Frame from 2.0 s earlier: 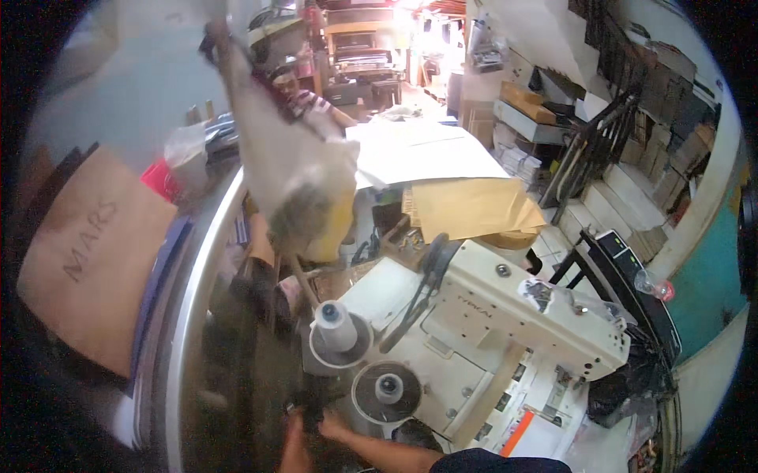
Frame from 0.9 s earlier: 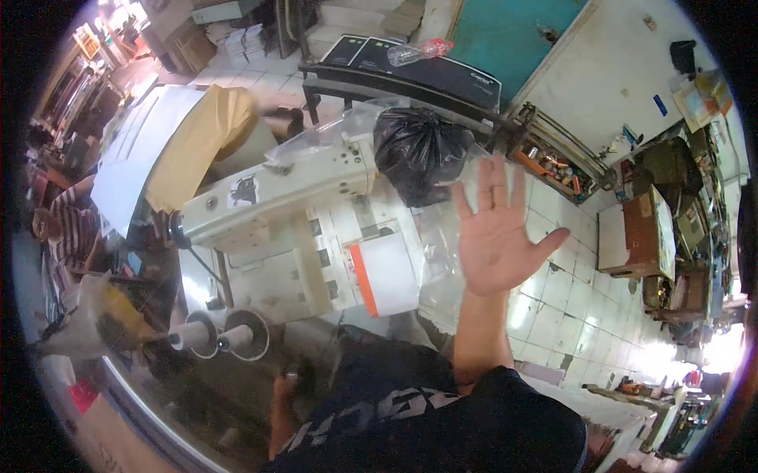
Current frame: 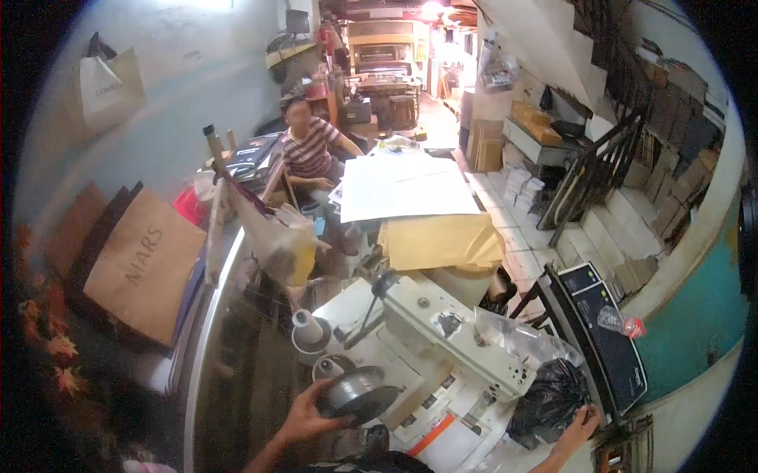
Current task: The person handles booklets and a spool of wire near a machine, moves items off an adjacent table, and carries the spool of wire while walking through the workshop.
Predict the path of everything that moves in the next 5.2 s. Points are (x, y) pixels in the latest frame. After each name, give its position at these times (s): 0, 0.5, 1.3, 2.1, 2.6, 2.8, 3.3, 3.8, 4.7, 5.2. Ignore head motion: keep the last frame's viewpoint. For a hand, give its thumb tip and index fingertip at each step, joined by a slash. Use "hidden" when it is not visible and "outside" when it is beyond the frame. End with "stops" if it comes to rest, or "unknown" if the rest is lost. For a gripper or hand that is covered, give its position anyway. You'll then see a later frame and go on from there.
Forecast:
large spool of silver wire: (358, 396) (381, 382) (395, 388) (396, 413) (401, 408) (401, 408) (403, 404) (385, 407) (231, 379) (239, 386)
colorful blue booklet: hidden hidden hidden hidden hidden hidden hidden (318, 188) (318, 188) (335, 170)
colorful blue booklet: hidden hidden hidden hidden hidden hidden hidden (327, 176) (327, 176) (343, 166)
left hand: (353, 417)/(340, 381) (342, 385)/(371, 365) (343, 373)/(375, 366) (347, 403)/(394, 384) (374, 427)/(395, 388) (381, 430)/(396, 391) (386, 422)/(398, 387) (378, 431)/(375, 389) (223, 384)/(216, 369) (236, 385)/(224, 370)
right hand: (591, 407)/(592, 405) (568, 406)/(561, 420) (482, 412)/(488, 396) (428, 433)/(436, 407) (438, 425)/(439, 412) (438, 423)/(442, 413) (439, 414)/(442, 405) (422, 426)/(425, 409) (334, 213)/(327, 197) (368, 184)/(362, 178)

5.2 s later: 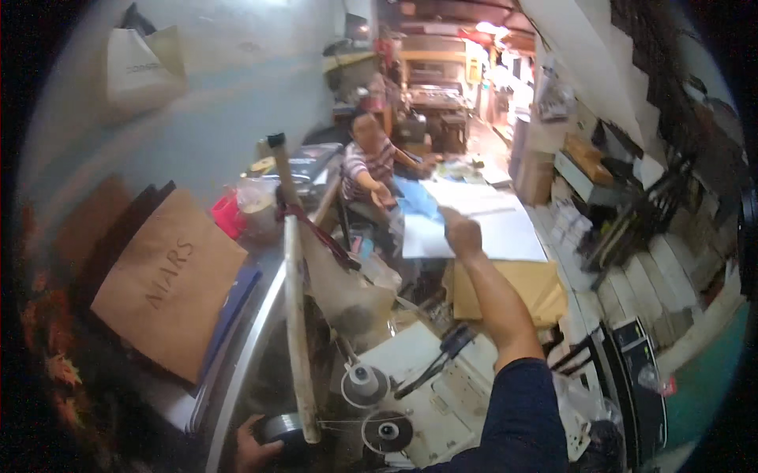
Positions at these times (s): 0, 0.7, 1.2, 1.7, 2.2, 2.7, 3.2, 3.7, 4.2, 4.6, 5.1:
large spool of silver wire: (282, 435) outside outside outside outside outside outside outside outside outside outside
colorful blue booklet: (418, 201) outside outside outside outside outside (481, 470) (501, 449) outside outside outside
colorful blue booklet: (420, 194) outside (515, 469) stops
left hand: (281, 437)/(264, 415) outside/(353, 437) outside/(388, 461) outside/(400, 463) outside outside/(423, 463) outside/(420, 453) outside/(398, 448) outside/(413, 447) outside/(399, 454) outside/(371, 442)
right hand: (449, 219)/(441, 210) outside outside outside outside outside outside outside/(517, 465) outside outside outside

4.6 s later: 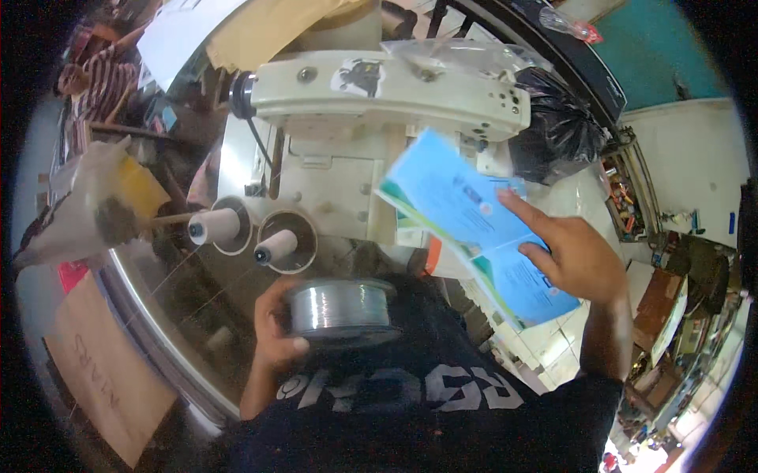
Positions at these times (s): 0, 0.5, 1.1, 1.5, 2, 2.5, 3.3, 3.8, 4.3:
large spool of silver wire: (340, 311) (323, 317) (336, 317) (342, 317) (356, 314) (355, 331) (353, 364) stops
colorful blue booklet: (476, 231) (511, 181) (506, 188) (500, 192) (479, 228) (452, 247) (361, 301) (369, 250) (387, 302)
left hand: (305, 343)/(299, 284) (289, 342)/(274, 292) (306, 344)/(290, 293) (315, 342)/(300, 292) (327, 342)/(309, 288) (336, 365)/(312, 281) (342, 397)/(331, 302) (335, 395)/(311, 290) (344, 382)/(345, 300)
right hand: (522, 246)/(505, 209) (516, 201)/(503, 186) (459, 213)/(464, 196) (490, 210)/(498, 174) (495, 226)/(489, 214) (469, 256)/(472, 249) (425, 354)/(397, 329) (449, 343)/(426, 330) (415, 370)/(390, 353)

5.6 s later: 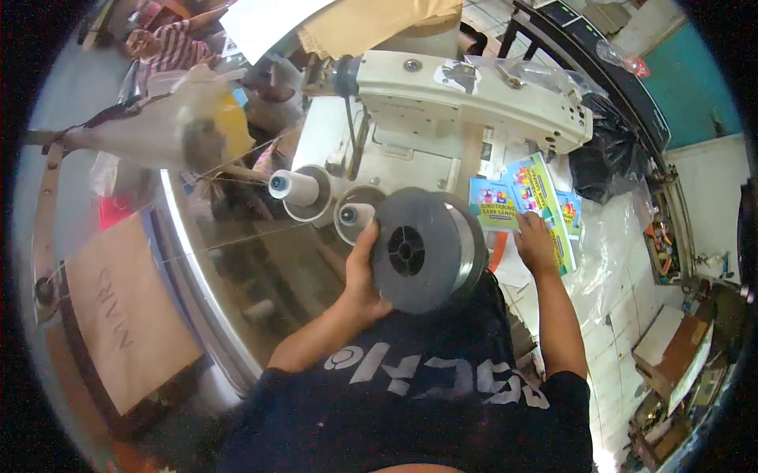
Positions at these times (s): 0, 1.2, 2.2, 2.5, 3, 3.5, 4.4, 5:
large spool of silver wire: (428, 251) (458, 257) (410, 274) (412, 274) (430, 277) (445, 277) (438, 272) (432, 267)
colorful blue booklet: (542, 213) (549, 218) (531, 215) (543, 214) (522, 226) (482, 222) (497, 228) (504, 213)
left hand: (371, 221)/(411, 213) (418, 288)/(422, 189) (360, 235)/(390, 231) (362, 237)/(391, 233) (392, 244)/(405, 236) (422, 254)/(435, 248) (414, 242)/(427, 243) (403, 228)/(418, 238)
right hand: (520, 229)/(520, 213) (534, 228)/(459, 213) (521, 250)/(559, 210) (538, 252)/(568, 216) (545, 263)/(552, 219) (523, 296)/(508, 235) (535, 298)/(528, 245) (526, 246)/(531, 213)

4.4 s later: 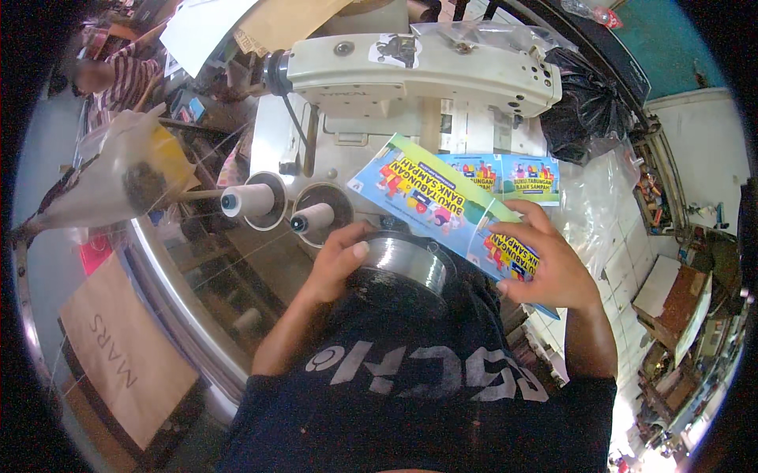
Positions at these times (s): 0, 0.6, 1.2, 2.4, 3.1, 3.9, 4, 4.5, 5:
large spool of silver wire: (399, 273) (391, 268) (392, 272) (395, 272) (395, 270) (396, 265) (384, 271) (339, 312) (259, 337)
colorful blue booklet: (456, 219) (473, 189) (467, 194) (467, 194) (467, 194) (460, 192) (456, 188) (476, 185) (389, 276)
left hand: (364, 248)/(385, 241) (351, 236)/(375, 236) (356, 246)/(377, 237) (356, 239)/(380, 238) (355, 228)/(389, 225) (346, 241)/(373, 227) (351, 264)/(369, 238) (301, 326)/(313, 303) (230, 367)/(231, 338)
right hand: (509, 289)/(497, 231) (502, 221)/(503, 185) (431, 246)/(426, 234) (427, 236)/(411, 227) (423, 227)/(412, 214) (465, 217)/(473, 174) (465, 214)/(478, 173) (489, 204)/(481, 174) (285, 338)/(258, 294)

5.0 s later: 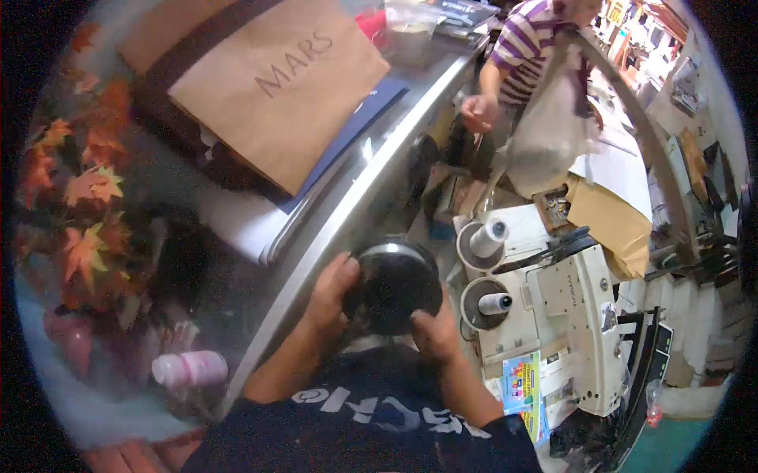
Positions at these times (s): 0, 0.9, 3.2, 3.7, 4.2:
large spool of silver wire: (393, 287) (432, 170) hidden hidden hidden
left hand: (349, 257)/(376, 251) (345, 329)/(338, 301) unknown
right hand: (410, 320)/(423, 271) (452, 179)/(441, 170) (420, 161)/(415, 157) (421, 174)/(421, 166) (425, 167)/(428, 159)

